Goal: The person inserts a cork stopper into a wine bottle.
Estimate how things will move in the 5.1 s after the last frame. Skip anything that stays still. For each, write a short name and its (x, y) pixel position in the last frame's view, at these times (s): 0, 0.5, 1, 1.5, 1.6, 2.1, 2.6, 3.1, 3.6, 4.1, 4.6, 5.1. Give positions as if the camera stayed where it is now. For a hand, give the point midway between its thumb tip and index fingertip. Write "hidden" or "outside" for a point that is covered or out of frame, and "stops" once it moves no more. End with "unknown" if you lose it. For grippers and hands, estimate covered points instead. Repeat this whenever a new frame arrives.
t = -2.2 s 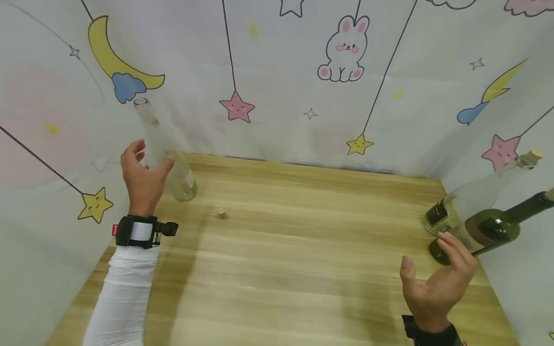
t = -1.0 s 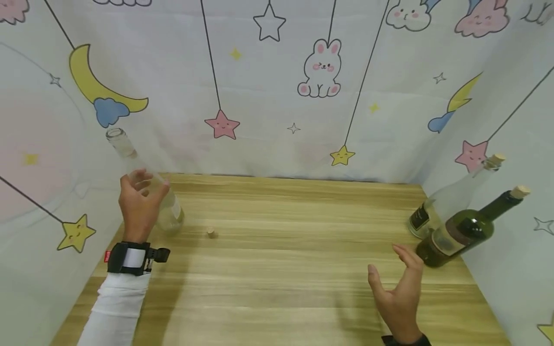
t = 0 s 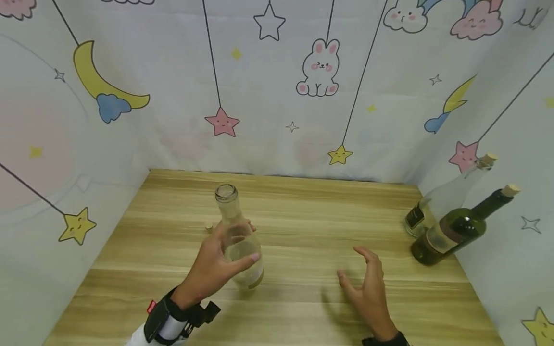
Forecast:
clear glass wine bottle: (240, 245) (285, 273) (294, 284) (290, 281) stops
cork stopper: (209, 228) (209, 228) (209, 228) (209, 228) (209, 228) (209, 228) (209, 228) (209, 228) (214, 223) (248, 224) (293, 230) (322, 229)
left hand: (252, 238) (295, 267) (304, 279) (299, 279) (298, 279) (282, 263) (260, 253) (255, 255) (255, 254) (255, 246) stops
right hand: (342, 258) (334, 255) (327, 252) (323, 251) (321, 248) (279, 227) (235, 216) (210, 219) (209, 221) (243, 225) (285, 231) (316, 225)

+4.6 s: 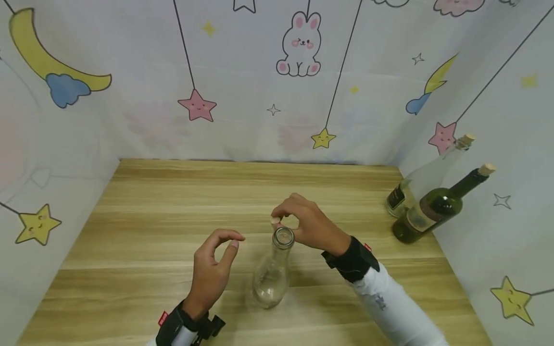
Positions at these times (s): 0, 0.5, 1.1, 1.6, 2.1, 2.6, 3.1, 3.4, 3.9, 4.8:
clear glass wine bottle: (273, 272) (273, 272) (273, 272) (273, 272) (274, 272) (274, 271) (271, 270) (276, 273) (276, 273) (320, 259)
cork stopper: (276, 222) (304, 226) (290, 236) (283, 239) (290, 244) (287, 239) (274, 232) (289, 248) (289, 237) (363, 225)
left hand: (236, 237) (239, 238) (240, 239) (243, 240) (274, 258) (284, 268) (283, 261) (285, 266) (284, 264) (280, 257)
right hand: (268, 222) (299, 217) (287, 225) (283, 228) (264, 232) (274, 242) (268, 239) (272, 244) (257, 252) (311, 234)

